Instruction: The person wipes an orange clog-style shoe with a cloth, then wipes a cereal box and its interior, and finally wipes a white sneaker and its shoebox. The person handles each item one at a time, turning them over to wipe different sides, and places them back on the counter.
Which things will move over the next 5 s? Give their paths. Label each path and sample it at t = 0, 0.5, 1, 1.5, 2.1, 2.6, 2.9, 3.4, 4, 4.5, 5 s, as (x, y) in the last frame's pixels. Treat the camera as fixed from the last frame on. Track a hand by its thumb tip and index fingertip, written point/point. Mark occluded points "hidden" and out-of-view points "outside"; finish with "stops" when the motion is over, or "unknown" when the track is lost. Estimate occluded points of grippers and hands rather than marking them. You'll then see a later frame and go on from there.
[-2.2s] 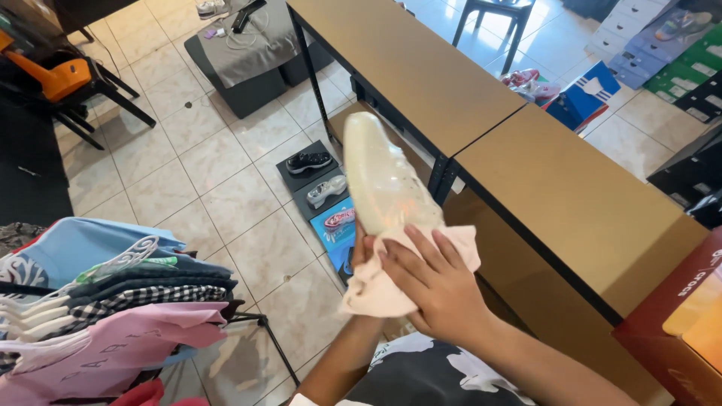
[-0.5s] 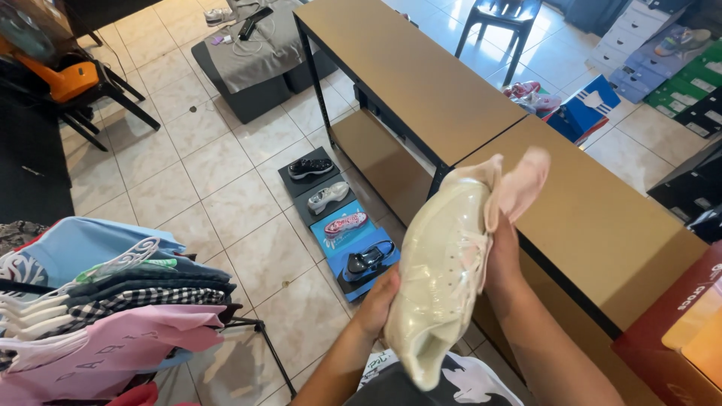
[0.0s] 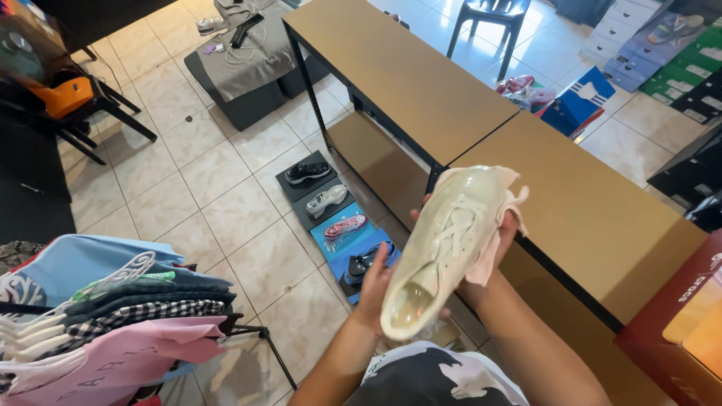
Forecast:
white plastic-wrapped sneaker: (442, 248) (427, 240) (409, 252) (420, 235) (411, 243) (411, 232) (428, 231) (441, 246) (452, 215) (423, 236) (407, 224)
pale pink cloth: (499, 220) (529, 177) (498, 210) (510, 212) (443, 213) (465, 198) (493, 222) (511, 172) (494, 269) (473, 206) (489, 252)
left hand: (378, 246)/(428, 244) (365, 282)/(351, 258) (368, 281)/(345, 257) (377, 268)/(359, 252) (368, 258)/(391, 247) (367, 259)/(392, 249) (369, 261)/(397, 249) (372, 272)/(355, 246) (447, 281)/(407, 263) (396, 216)/(406, 204) (380, 222)/(399, 210)
right hand: (515, 198)/(464, 173) (508, 204)/(487, 178) (466, 225)/(473, 190) (460, 214)/(479, 173) (427, 250)/(424, 233) (440, 227)/(454, 193) (432, 238)/(510, 193) (518, 183)/(510, 183) (474, 249)/(481, 219) (464, 215)/(438, 206) (478, 266)/(453, 252)

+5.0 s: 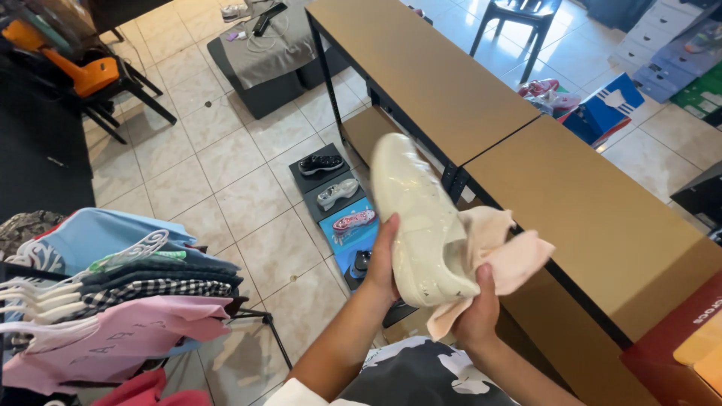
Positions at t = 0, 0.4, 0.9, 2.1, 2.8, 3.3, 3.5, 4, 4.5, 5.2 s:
white plastic-wrapped sneaker: (417, 223) (407, 209) (407, 176) (370, 214) (446, 216) (423, 236) (408, 261) (433, 230) (535, 232) (570, 141)
pale pink cloth: (499, 257) (417, 287) (423, 222) (440, 325) (504, 257) (430, 260) (449, 256) (487, 286) (579, 274) (575, 184)
left hand: (391, 220)/(410, 209) (403, 224)/(373, 190) (415, 258)/(402, 220) (346, 239)/(342, 206) (415, 297)/(391, 249) (360, 291)/(370, 250) (355, 293)/(370, 255) (381, 298)/(381, 256) (507, 297)/(508, 235) (536, 190)/(527, 153)
right hand: (486, 270)/(462, 255) (419, 299)/(426, 253) (407, 258)/(408, 226) (457, 315)/(428, 291) (487, 275)/(479, 254) (403, 276)/(426, 235) (426, 251)/(431, 230) (488, 284)/(497, 260) (573, 242)/(543, 241) (556, 167)/(555, 182)

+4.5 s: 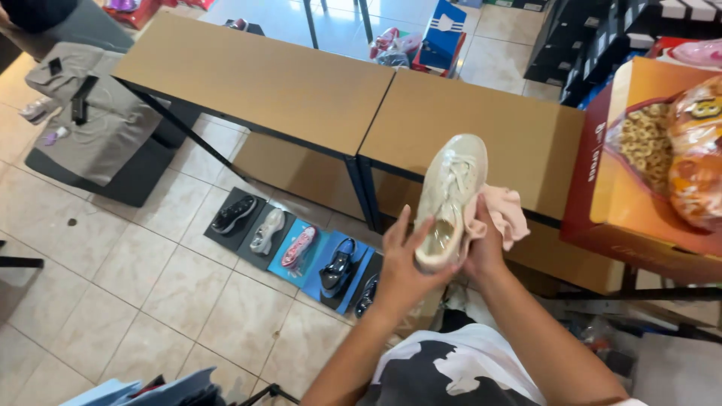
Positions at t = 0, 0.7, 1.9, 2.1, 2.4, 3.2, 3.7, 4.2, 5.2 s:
white plastic-wrapped sneaker: (449, 201) (427, 110) hidden hidden hidden (495, 122) stops
pale pink cloth: (500, 214) (456, 133) (405, 273) (398, 279) (398, 275) (493, 266) (568, 140) (563, 135) (578, 125)
brown VEJA shoebox: (420, 312) (420, 312) (395, 304) (399, 307) (400, 305) (455, 311) (535, 205) (546, 190) (546, 174)
left hand: (457, 272)/(429, 217) (430, 155)/(406, 126) (402, 333)/(391, 344) (395, 331)/(385, 343) (392, 333)/(384, 337) (402, 336)/(369, 321) (490, 256)/(444, 238) (532, 231)/(483, 212) (556, 227)/(568, 204)
right hand: (482, 189)/(458, 201) (435, 127)/(440, 138) (416, 280)/(408, 270) (407, 288)/(394, 273) (401, 277)/(396, 266) (499, 278)/(503, 248) (575, 154)/(582, 125) (572, 141)/(576, 115) (544, 135)/(551, 117)

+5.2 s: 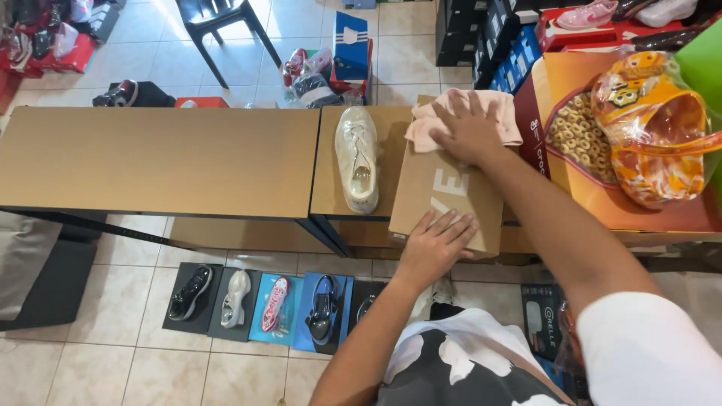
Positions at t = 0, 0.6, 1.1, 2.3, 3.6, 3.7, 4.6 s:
pale pink cloth: (460, 120) (423, 116) (444, 138) (457, 161) (491, 167) (498, 159) (503, 133)
left hand: (476, 256)/(479, 226) (473, 247)/(474, 221) (474, 246)/(476, 223) (421, 193)/(419, 188) (436, 162)/(430, 140) stops
right hand: (430, 142)/(430, 116) (397, 133)/(397, 113) (420, 161)/(418, 137) (439, 184)/(433, 161) (485, 155)/(492, 154) (500, 159)/(500, 167) (505, 145)/(506, 158)

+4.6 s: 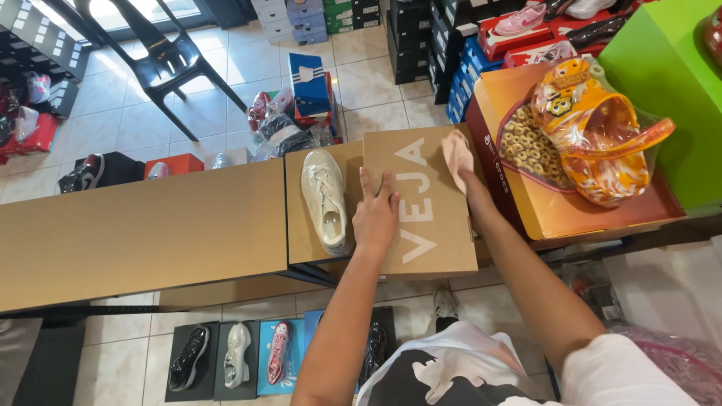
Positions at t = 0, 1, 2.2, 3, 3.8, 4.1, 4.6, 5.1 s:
pale pink cloth: (458, 158) (463, 243) (446, 263) (441, 220) (401, 129) (405, 127) (391, 123) (375, 124)
left hand: (398, 197)/(389, 176) (387, 183)/(386, 166) (384, 182)/(383, 165) (385, 180)/(383, 163) (386, 182)/(374, 162) (383, 181)/(372, 163) (378, 180)/(366, 161) (380, 181)/(365, 159)
right hand: (461, 171)/(467, 180) (469, 244)/(466, 231) (450, 246)/(465, 239) (430, 232)/(431, 208) (366, 113)/(381, 113) (381, 111)/(394, 110) (366, 113)/(377, 116) (350, 116)/(354, 113)

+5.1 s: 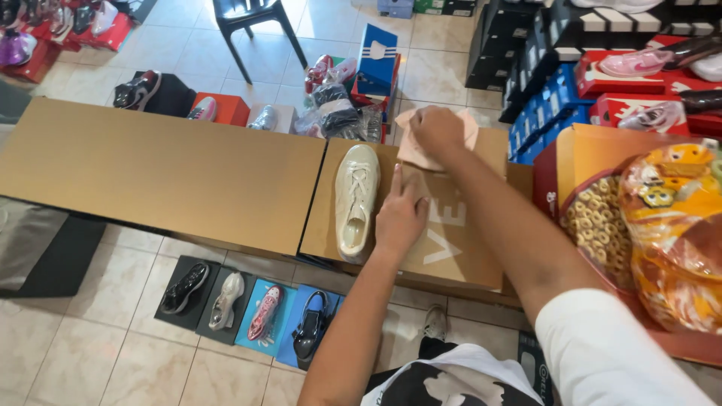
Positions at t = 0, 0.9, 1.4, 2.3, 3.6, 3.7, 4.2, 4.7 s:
pale pink cloth: (434, 139) (410, 148) (402, 222) (413, 143) (414, 155) (419, 139) (482, 137) (460, 183)
left hand: (424, 203)/(415, 176) (411, 146)/(400, 138) (403, 218)/(401, 217) (413, 144)/(410, 142) (410, 129)/(404, 142) (416, 115)/(408, 124) (522, 127)/(510, 126) (483, 208)/(494, 182)
right hand: (412, 124)/(417, 121) (454, 236)/(464, 206) (462, 239)/(471, 211) (457, 236)/(466, 208) (454, 244)/(469, 208) (452, 241)/(470, 206) (455, 238)/(473, 203) (477, 235)/(497, 208)

